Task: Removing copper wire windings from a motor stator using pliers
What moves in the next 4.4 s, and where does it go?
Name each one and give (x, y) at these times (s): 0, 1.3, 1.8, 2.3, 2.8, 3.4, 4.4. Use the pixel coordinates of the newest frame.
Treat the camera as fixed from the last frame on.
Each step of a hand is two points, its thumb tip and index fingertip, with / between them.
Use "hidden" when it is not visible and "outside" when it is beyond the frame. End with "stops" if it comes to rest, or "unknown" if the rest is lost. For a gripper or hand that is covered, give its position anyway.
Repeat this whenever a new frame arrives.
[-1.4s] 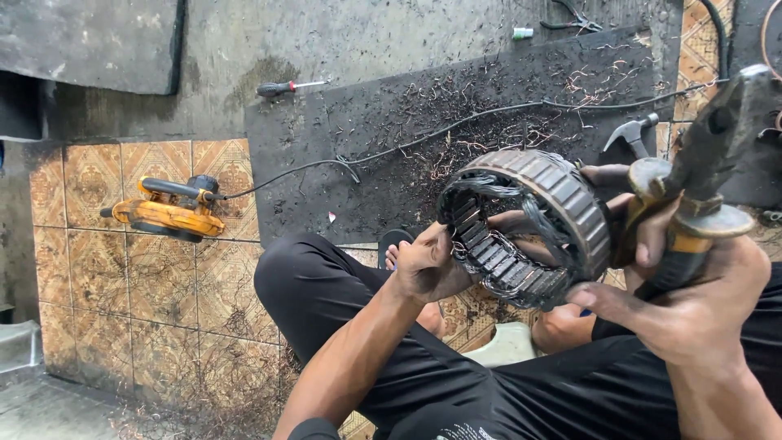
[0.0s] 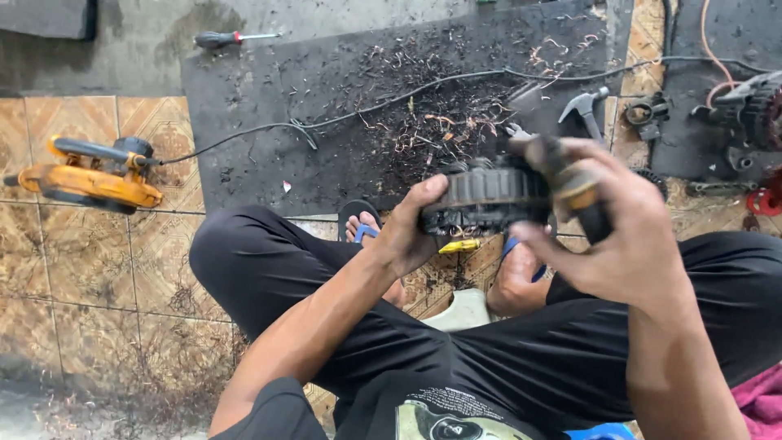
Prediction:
ring-shaped motor stator: (486, 199) (416, 161) (415, 150) (399, 147) (389, 200) (433, 209) (409, 159)
large pliers with yellow and black handles: (569, 186) (460, 218) (464, 223) (448, 222) (468, 269) (483, 285) (446, 236)
left hand: (438, 185)/(472, 178) (349, 178)/(397, 95) (329, 172)/(403, 91) (302, 171)/(356, 130) (303, 231)/(412, 105) (325, 206)/(376, 137) (307, 203)/(414, 86)
right hand: (518, 239)/(550, 208) (457, 211)/(473, 262) (479, 183)/(493, 239) (429, 233)/(455, 240) (448, 274)/(457, 261) (504, 262)/(474, 274) (442, 236)/(448, 280)

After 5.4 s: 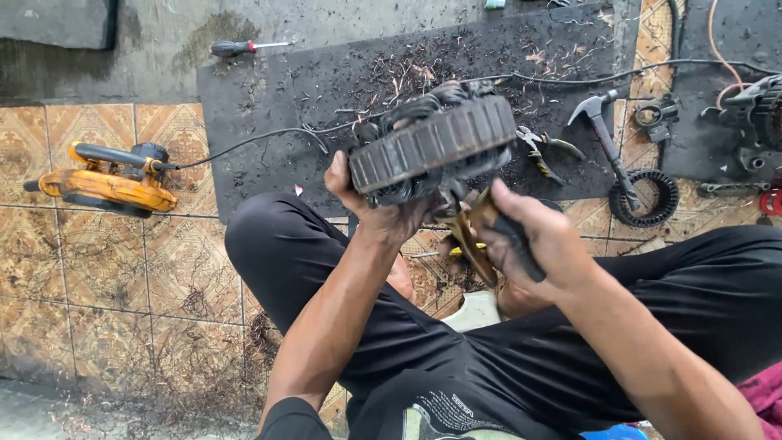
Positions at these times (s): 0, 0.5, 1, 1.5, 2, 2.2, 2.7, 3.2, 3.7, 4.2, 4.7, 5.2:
ring-shaped motor stator: (431, 144) (453, 123) (444, 132) (460, 157) (427, 111) (367, 62) (467, 102) (468, 109) (479, 93) (493, 103) (497, 107) (490, 106)
large pliers with yellow and black handles: (477, 222) (468, 203) (478, 213) (468, 221) (474, 214) (498, 229) (502, 174) (471, 199) (483, 197) (507, 184) (478, 193) (536, 166)
left hand: (336, 157)/(403, 123) (355, 139)/(417, 117) (340, 132)/(400, 111) (365, 159)/(456, 73) (324, 127)/(370, 87) (285, 96)/(372, 36) (376, 114)/(434, 91) (378, 118)/(423, 92) (376, 108)/(423, 86) (387, 108)/(468, 106) (402, 121)/(445, 103) (397, 108)/(469, 87)
right hand: (504, 189)/(483, 204) (450, 221)/(481, 219) (511, 181)/(490, 205) (473, 199)/(486, 260) (500, 194)/(513, 248) (531, 233)/(475, 238) (555, 140)/(550, 193) (463, 227)/(480, 244) (512, 167)/(510, 224) (553, 123)/(538, 174) (476, 195)/(481, 234) (576, 108)/(564, 164)

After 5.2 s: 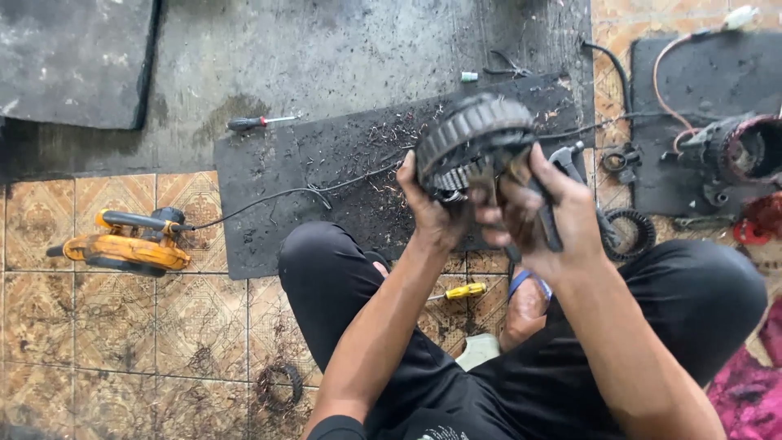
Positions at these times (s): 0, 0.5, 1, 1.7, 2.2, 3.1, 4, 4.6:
ring-shaped motor stator: (474, 144) (421, 131) (486, 163) (501, 168) (472, 144) (494, 147) (471, 145) (462, 147)
large pliers with yellow and black handles: (513, 183) (490, 220) (575, 134) (586, 140) (490, 195) (504, 181) (476, 200) (472, 202)
left hand: (399, 148)/(456, 132) (355, 143)/(407, 113) (414, 158)/(486, 141) (454, 160)/(479, 151) (421, 145)/(455, 143) (439, 146)/(475, 145) (412, 142)/(457, 137) (389, 156)/(440, 146)
right hand: (538, 137)/(534, 180) (513, 230)/(473, 226) (516, 189)/(543, 168) (529, 192)/(558, 171) (476, 218)/(505, 222) (521, 151)/(518, 186) (469, 214)/(482, 233) (490, 171)/(488, 202)

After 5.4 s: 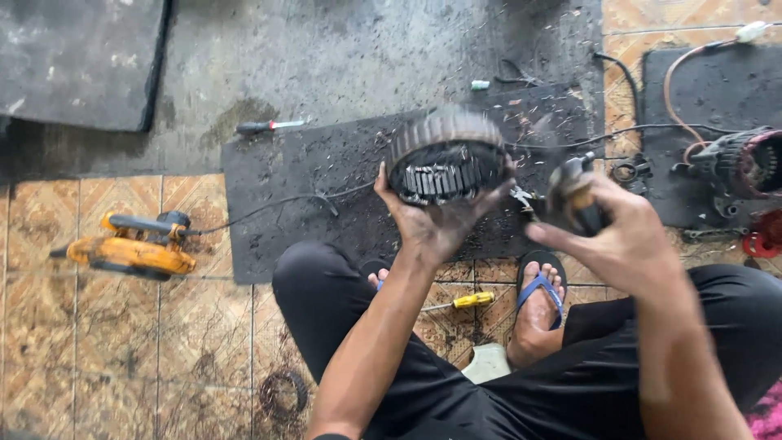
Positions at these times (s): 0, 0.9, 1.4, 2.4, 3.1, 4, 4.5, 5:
ring-shaped motor stator: (446, 158) (493, 213) (447, 177) (442, 162) (468, 179) (441, 157) (439, 155) (447, 152)
large pliers with yellow and black handles: (572, 196) (545, 176) (486, 221) (480, 213) (474, 219) (470, 214) (466, 209) (480, 209)
left hand: (386, 164)/(462, 139) (453, 197)/(480, 200) (416, 176)/(431, 177) (388, 164)/(423, 157) (436, 182)/(450, 181) (382, 160)/(413, 150) (379, 160)/(414, 147) (396, 163)/(427, 150)
right hand: (532, 239)/(551, 209) (504, 228)/(527, 193) (478, 241)/(499, 248) (491, 192)/(499, 235) (462, 234)/(478, 247) (493, 199)/(493, 235) (472, 217)/(481, 255) (474, 233)/(493, 247)

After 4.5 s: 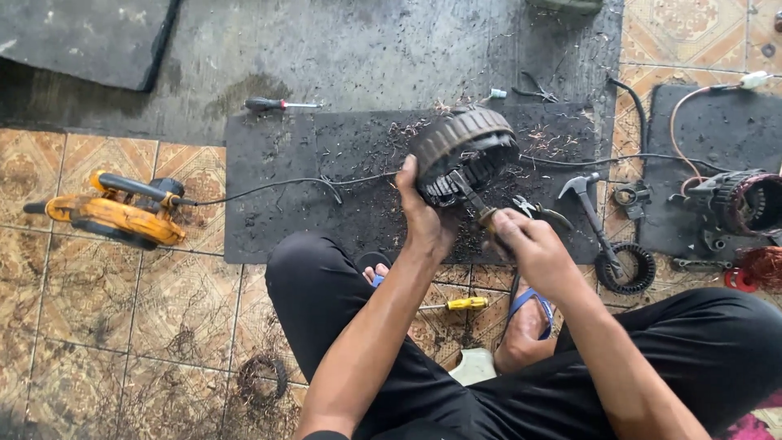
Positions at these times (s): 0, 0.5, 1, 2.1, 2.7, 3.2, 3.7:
ring-shaped motor stator: (464, 155) (471, 153) (483, 159) (465, 161) (481, 172) (489, 189) (482, 180)
large pliers with yellow and black handles: (484, 214) (497, 215) (490, 218) (476, 222) (483, 228) (485, 241) (483, 237)
left hand: (403, 154)/(438, 144) (418, 159)/(449, 149) (440, 167)/(461, 166) (416, 159)/(439, 159) (440, 165)/(461, 172) (453, 175)/(465, 184) (448, 174)/(463, 178)
right hand: (490, 222)/(494, 262) (490, 239)/(505, 254) (477, 237)/(496, 245) (480, 230)/(480, 249) (463, 256)/(485, 268) (461, 261)/(478, 274) (461, 262)/(474, 265)

